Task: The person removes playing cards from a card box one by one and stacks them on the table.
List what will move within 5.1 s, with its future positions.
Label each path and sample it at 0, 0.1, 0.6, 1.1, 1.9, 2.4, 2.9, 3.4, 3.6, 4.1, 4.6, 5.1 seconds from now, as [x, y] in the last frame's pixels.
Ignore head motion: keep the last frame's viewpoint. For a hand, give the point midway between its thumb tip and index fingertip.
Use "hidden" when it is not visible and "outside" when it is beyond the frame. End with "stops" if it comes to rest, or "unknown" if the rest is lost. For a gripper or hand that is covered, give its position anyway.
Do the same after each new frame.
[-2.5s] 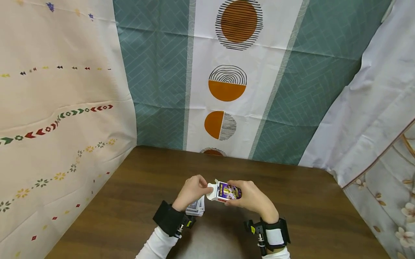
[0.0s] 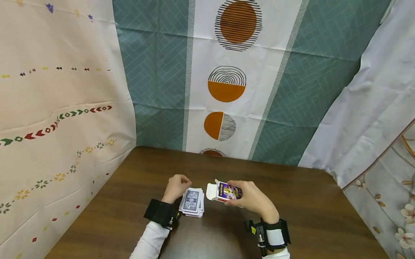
blue-backed playing card: hidden hidden hidden [207, 187] [186, 194] [189, 200] [189, 201] [189, 203] [189, 203] [189, 203] hidden hidden
blue-backed playing card: hidden hidden hidden hidden hidden hidden hidden [210, 190] [206, 186] [195, 179] [187, 196] [188, 200]
left hand: [190, 185] [199, 183] [212, 195] [201, 188] [181, 184] [184, 189] [210, 191] [208, 193] [200, 187] [185, 175] [182, 185] [183, 192]

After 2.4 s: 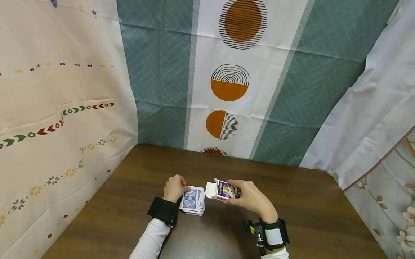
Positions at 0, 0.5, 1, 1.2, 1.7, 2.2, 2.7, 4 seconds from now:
blue-backed playing card: hidden hidden [212, 189] [208, 186] [197, 178] [188, 195] [189, 199] [188, 204]
left hand: [186, 188] [211, 190] [209, 192] [201, 186] [187, 174] [184, 184] [184, 190] [205, 192]

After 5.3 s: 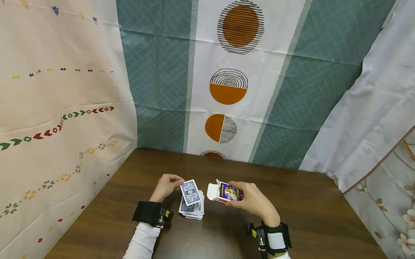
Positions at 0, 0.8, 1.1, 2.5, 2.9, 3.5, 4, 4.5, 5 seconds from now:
blue-backed playing card: [190, 192] [193, 203] [193, 203] [193, 203] [193, 203] hidden hidden hidden hidden
blue-backed playing card: hidden hidden hidden [211, 187] [201, 179] [189, 200] [191, 204] stops
left hand: [181, 182] [196, 185] [210, 197] [207, 191] [188, 178] [185, 188] [193, 185] [211, 197] [202, 188]

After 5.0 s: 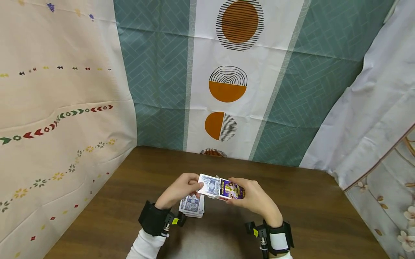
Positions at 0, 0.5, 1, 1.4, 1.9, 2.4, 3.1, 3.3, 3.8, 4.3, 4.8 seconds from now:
blue-backed playing card: [209, 185] [188, 185] [191, 198] [190, 199] [190, 202] [190, 202] [190, 202] [190, 202] [190, 202] hidden hidden
blue-backed playing card: hidden hidden hidden hidden hidden hidden [213, 188] [208, 182] [190, 185] [191, 198] hidden
left hand: [202, 186] [181, 175] [187, 187] [185, 189] [200, 181] [209, 197] [208, 191] [197, 184] [184, 175] [187, 187] [211, 188]

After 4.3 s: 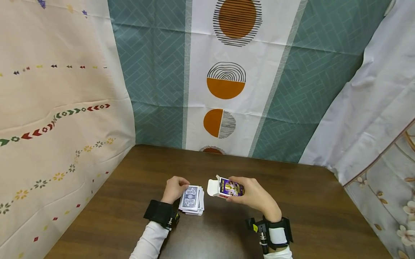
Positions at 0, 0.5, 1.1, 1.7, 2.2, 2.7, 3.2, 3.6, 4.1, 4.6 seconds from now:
blue-backed playing card: hidden hidden hidden [205, 183] [186, 186] [189, 196] [191, 199] [190, 201] stops
left hand: [186, 185] [210, 187] [210, 196] [199, 183] [182, 177] [185, 187] [185, 189] [207, 191] [209, 192] [202, 185]

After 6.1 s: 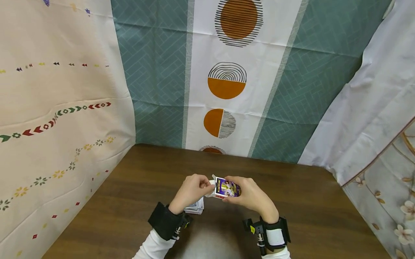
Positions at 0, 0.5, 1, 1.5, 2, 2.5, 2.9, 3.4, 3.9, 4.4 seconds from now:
purple card box: [228, 188] [225, 189] [231, 186] [231, 186] [230, 187] [225, 190] [224, 189] [229, 188] [229, 188] [232, 195]
blue-backed playing card: hidden [208, 187] [189, 175] [186, 194] [188, 198] [188, 198] [188, 198] [188, 198] hidden hidden
blue-backed playing card: hidden hidden hidden hidden hidden hidden [210, 188] [198, 181] [187, 193] [191, 198]
left hand: [209, 189] [208, 189] [181, 172] [182, 187] [188, 180] [208, 193] [207, 192] [188, 176] [182, 182] [184, 187]

